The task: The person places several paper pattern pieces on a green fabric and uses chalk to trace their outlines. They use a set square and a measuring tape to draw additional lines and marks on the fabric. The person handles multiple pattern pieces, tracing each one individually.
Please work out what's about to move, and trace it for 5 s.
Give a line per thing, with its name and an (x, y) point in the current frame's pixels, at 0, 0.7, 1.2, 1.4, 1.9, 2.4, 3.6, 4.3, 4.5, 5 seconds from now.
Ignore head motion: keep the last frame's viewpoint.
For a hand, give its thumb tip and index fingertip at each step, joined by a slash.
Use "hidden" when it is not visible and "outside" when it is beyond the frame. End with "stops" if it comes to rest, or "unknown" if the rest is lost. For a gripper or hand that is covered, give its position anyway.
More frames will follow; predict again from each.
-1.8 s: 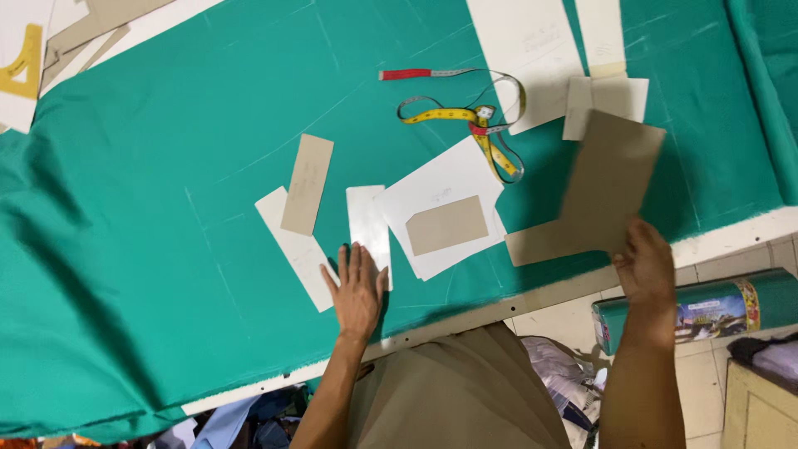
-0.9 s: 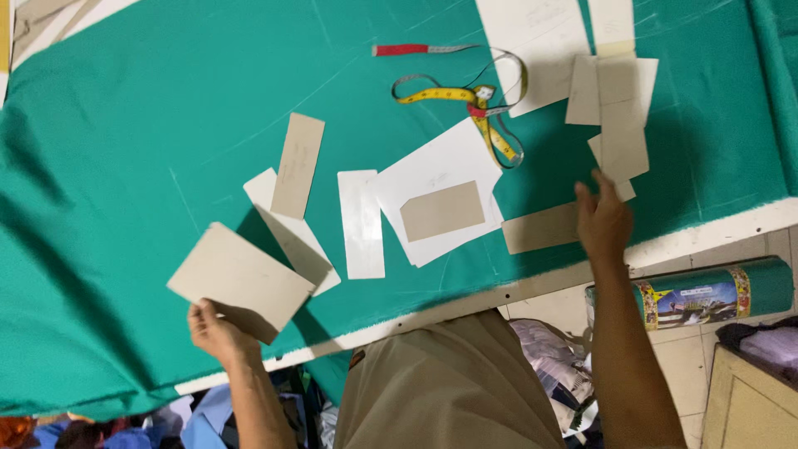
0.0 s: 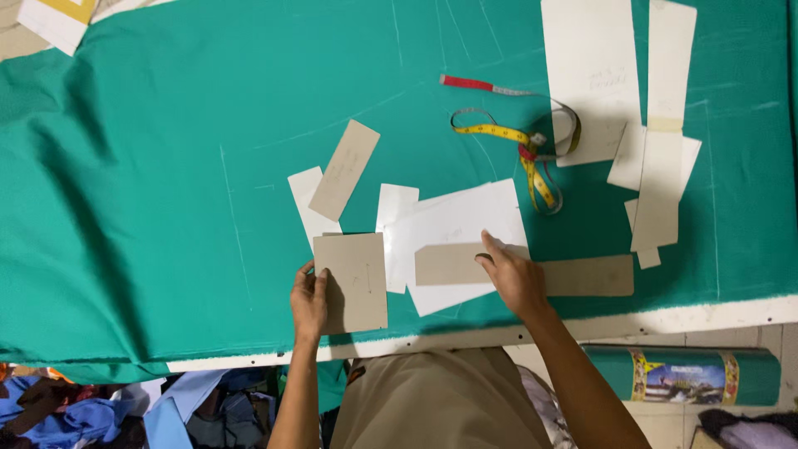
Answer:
large tan cardboard rectangle: (350, 282) (344, 253) (317, 258) (333, 265) (354, 272) stops
white square pattern piece with notches: (499, 212) (499, 212) (499, 212) (504, 214) (533, 235) (493, 70) (371, 56) stops
small narrow white pattern strip: (640, 234) (655, 237) (650, 209) (648, 221) stops
left hand: (324, 273)/(317, 263) (319, 249)/(307, 239) (291, 258)/(284, 250) (314, 266)/(292, 255) (386, 225)/(366, 196) (340, 151)/(319, 122) (318, 49)/(315, 17) stops
right hand: (477, 257)/(486, 231) (654, 195)/(726, 189) (611, 201)/(639, 198) (503, 237)/(539, 216) (554, 257)/(568, 260) (534, 68)/(539, 87) (390, 20)/outside (388, 30)/outside (390, 33)/(394, 1) (393, 39)/(400, 9)

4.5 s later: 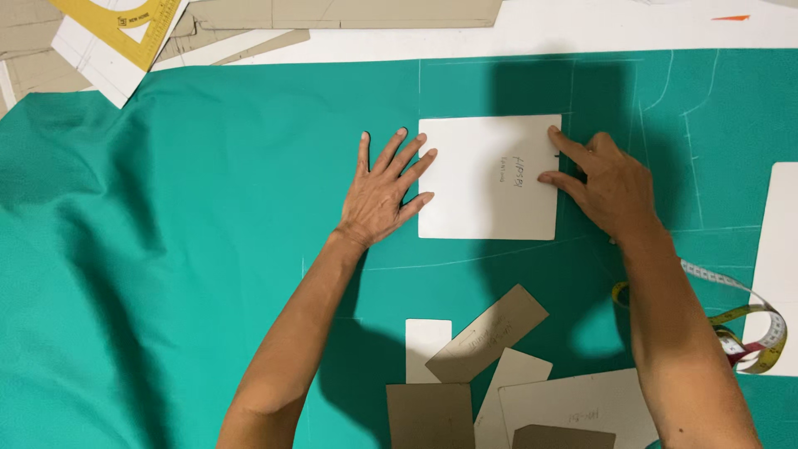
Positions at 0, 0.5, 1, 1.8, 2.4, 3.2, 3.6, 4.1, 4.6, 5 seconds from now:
white square pattern piece with notches: (489, 177) (491, 180) (493, 178) (479, 193) stops
white tailor's chalk: hidden hidden hidden (572, 118) (563, 202) (523, 255) (430, 256) (439, 258) (572, 246) (525, 268)
left hand: (435, 196)/(436, 152) (437, 196)/(441, 152) (529, 207)/(535, 174) (528, 219)/(551, 151) (525, 229)/(545, 150) (465, 230)/(524, 179) (465, 212)/(524, 182) (457, 226)/(521, 179) (469, 202)/(517, 172) (492, 220)/(506, 191)
right hand: (542, 183)/(555, 137) (543, 186)/(558, 143) (553, 180)/(566, 139) (571, 118)/(579, 126) (559, 207)/(569, 215) (519, 261)/(527, 250) (421, 265)/(421, 259) (447, 268)/(445, 257) (577, 253)/(576, 245) (533, 271)/(532, 257)

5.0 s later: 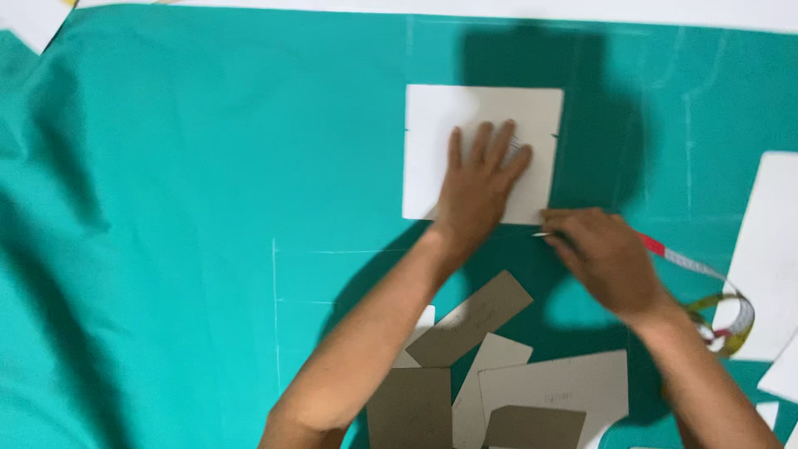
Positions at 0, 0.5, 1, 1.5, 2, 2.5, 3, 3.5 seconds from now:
white tailor's chalk: (541, 234) (400, 207) hidden hidden hidden (423, 127) (405, 120) (608, 116)
left hand: (506, 177)/(527, 147) (528, 179)/(536, 140) (540, 208)/(536, 141) (531, 194)/(549, 149) (529, 199)/(550, 151) (527, 186)/(528, 158) (530, 180)/(548, 141) (518, 195)/(547, 151)
right hand: (550, 238)/(551, 224) (412, 195)/(400, 199) (420, 208)/(427, 211) (431, 109)/(422, 102) (441, 87)/(439, 74) (433, 123)/(434, 118) (413, 116)/(415, 113) (612, 121)/(616, 119)

